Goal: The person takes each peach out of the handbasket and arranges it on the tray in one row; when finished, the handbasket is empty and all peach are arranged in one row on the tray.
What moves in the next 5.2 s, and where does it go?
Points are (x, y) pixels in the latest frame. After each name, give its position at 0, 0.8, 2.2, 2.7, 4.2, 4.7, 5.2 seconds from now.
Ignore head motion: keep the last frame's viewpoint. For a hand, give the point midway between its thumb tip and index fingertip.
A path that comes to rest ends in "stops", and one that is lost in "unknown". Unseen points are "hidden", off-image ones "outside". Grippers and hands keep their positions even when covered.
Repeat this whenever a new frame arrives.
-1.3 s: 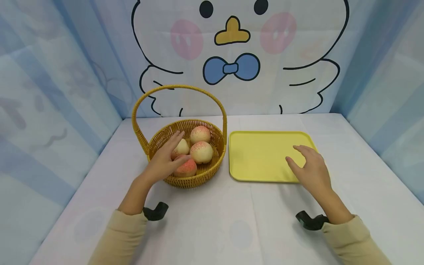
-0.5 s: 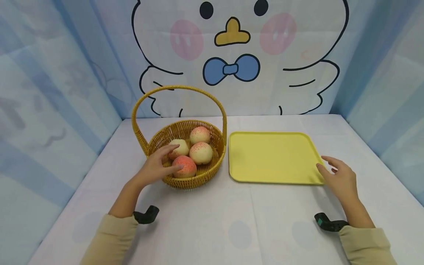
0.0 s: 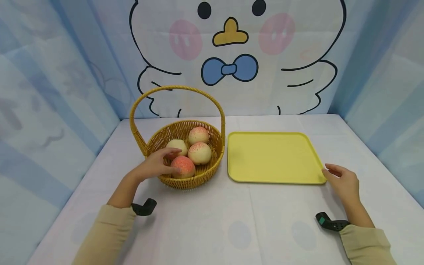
pink and cream peach: (183, 167) (183, 167) (184, 166) (192, 158) (248, 159) (250, 165) (249, 165)
left hand: (183, 160) (185, 163) (187, 162) (194, 155) (250, 157) (252, 162) (252, 160)

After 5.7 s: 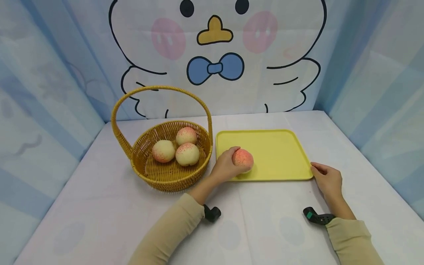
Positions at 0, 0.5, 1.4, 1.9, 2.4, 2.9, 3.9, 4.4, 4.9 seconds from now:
pink and cream peach: (242, 161) (243, 161) (252, 158) (265, 155) (277, 153) (288, 151) (295, 149) stops
left hand: (245, 156) (244, 157) (250, 154) (263, 151) (275, 149) (285, 147) (291, 146) (271, 145) (242, 145)

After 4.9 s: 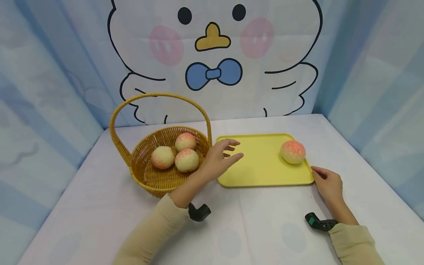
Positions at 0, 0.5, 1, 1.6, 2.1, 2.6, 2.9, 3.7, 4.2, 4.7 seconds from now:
pink and cream peach: (187, 160) (187, 160) (187, 160) (187, 160) (187, 160) (189, 162) (190, 163) (197, 151) (220, 156) (233, 166)
left hand: (242, 149) (208, 145) (192, 144) (191, 151) (192, 154) (194, 158) (196, 159) (204, 148) (228, 155) (239, 165)

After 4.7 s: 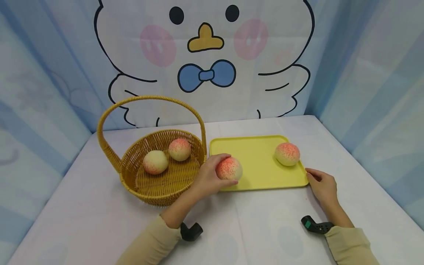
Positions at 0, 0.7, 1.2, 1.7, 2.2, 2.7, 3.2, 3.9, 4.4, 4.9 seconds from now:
pink and cream peach: (229, 171) (230, 173) (231, 175) (232, 175) (241, 168) (256, 161) (263, 158) (267, 156) stops
left hand: (235, 168) (235, 172) (235, 173) (233, 171) (243, 165) (257, 158) (265, 154) (268, 153) (268, 150) (252, 144)

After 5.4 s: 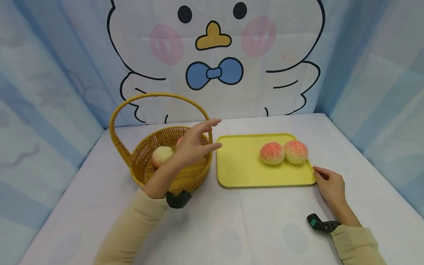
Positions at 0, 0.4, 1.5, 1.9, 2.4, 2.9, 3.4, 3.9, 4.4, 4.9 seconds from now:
pink and cream peach: (182, 142) (182, 142) (182, 142) (187, 146) (187, 145) (188, 146) (190, 147) (185, 137) (187, 142) (208, 152)
left hand: (223, 133) (201, 127) (193, 134) (193, 138) (194, 142) (194, 144) (196, 145) (191, 136) (194, 141) (213, 151)

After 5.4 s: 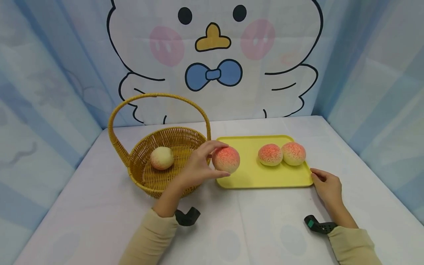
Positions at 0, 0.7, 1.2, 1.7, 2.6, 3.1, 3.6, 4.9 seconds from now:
pink and cream peach: (226, 160) (235, 168) (236, 173) (235, 173) (238, 170) (242, 165) (245, 160) (247, 154)
left hand: (230, 161) (240, 168) (240, 171) (240, 172) (241, 168) (243, 162) (247, 156) (250, 151)

